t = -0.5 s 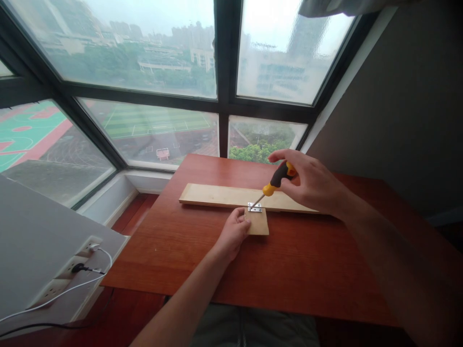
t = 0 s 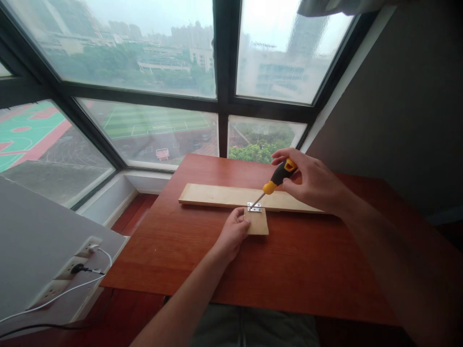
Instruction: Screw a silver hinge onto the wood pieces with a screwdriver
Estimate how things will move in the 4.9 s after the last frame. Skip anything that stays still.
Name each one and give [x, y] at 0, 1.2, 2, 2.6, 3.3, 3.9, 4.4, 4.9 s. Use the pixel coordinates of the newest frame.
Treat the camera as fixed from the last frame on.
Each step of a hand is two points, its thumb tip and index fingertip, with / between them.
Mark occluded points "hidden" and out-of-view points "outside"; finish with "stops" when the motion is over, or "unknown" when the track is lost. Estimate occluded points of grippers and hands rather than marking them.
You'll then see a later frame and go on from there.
yellow and black screwdriver: [273, 183] [280, 184] [282, 185] [281, 185] [285, 202] [254, 205] [280, 197] [254, 203]
right hand: [280, 180]/[272, 160] [285, 172]/[285, 167] [292, 181]/[286, 165] [290, 183]/[285, 162] [266, 187]/[262, 181] [249, 206]/[255, 209] [253, 211]/[250, 210] [251, 207]/[249, 208]

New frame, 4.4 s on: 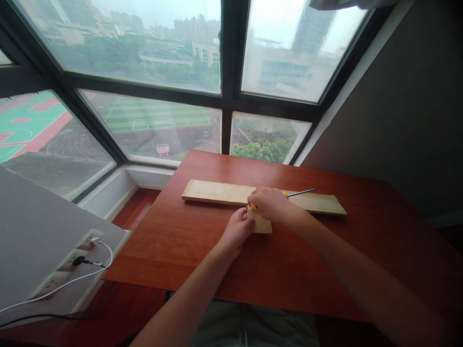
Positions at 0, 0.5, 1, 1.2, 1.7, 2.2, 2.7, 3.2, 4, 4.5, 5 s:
yellow and black screwdriver: [284, 196] [257, 201] [258, 204] [257, 205] [257, 203] [257, 207] [258, 206] [276, 202] [301, 221] [297, 222] [324, 200]
silver screw: hidden hidden hidden hidden hidden hidden hidden [266, 204] [290, 223] stops
right hand: [256, 208]/[253, 208] [254, 205]/[252, 206] [258, 208]/[256, 208] [260, 208]/[253, 209] [255, 205]/[259, 206] [258, 209]/[253, 211] [258, 209]/[257, 209] [272, 205]/[271, 206] [296, 225]/[294, 226] [292, 225]/[292, 226] [308, 199]/[300, 187]

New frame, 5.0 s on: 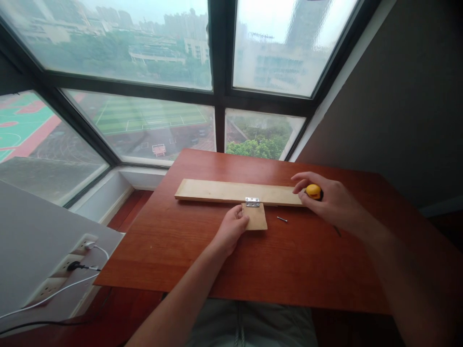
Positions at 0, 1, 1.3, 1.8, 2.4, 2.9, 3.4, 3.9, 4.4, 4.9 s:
yellow and black screwdriver: [316, 195] [281, 184] [279, 184] [278, 184] [277, 180] [275, 177] [272, 180] [270, 180] [265, 178] [260, 179]
small wood square with silver hinge: [255, 217] [254, 216] [254, 217] [253, 217] [252, 215] [254, 214] [255, 214] [254, 213] [250, 209] [248, 208]
long wooden plank: [254, 193] [254, 193] [254, 193] [254, 193] [254, 193] [254, 193] [254, 193] [253, 190] [250, 187] [247, 186]
left hand: [255, 219]/[255, 207] [253, 219]/[252, 207] [253, 220]/[252, 207] [253, 220]/[251, 207] [255, 215]/[251, 205] [256, 211]/[253, 205] [258, 215]/[256, 204] [256, 214]/[255, 204] [252, 210]/[252, 199] [250, 206]/[248, 196]
right hand: [301, 194]/[293, 183] [277, 168]/[280, 168] [276, 167]/[279, 168] [272, 169]/[276, 170] [272, 167]/[278, 158] [275, 167]/[277, 150] [271, 170]/[267, 163] [267, 169]/[267, 164] [264, 170]/[261, 164] [260, 170]/[256, 165]

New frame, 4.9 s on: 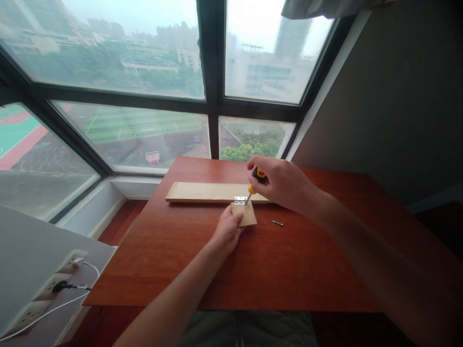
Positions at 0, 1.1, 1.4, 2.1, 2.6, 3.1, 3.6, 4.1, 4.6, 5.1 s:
right hand: [253, 177]/[249, 172] [243, 170]/[252, 168] [255, 169]/[255, 165] [247, 167]/[252, 166] [249, 172]/[252, 168] [252, 172]/[253, 166] [259, 173]/[251, 162] [255, 171]/[252, 161] [258, 176]/[250, 162] [256, 175]/[253, 166]

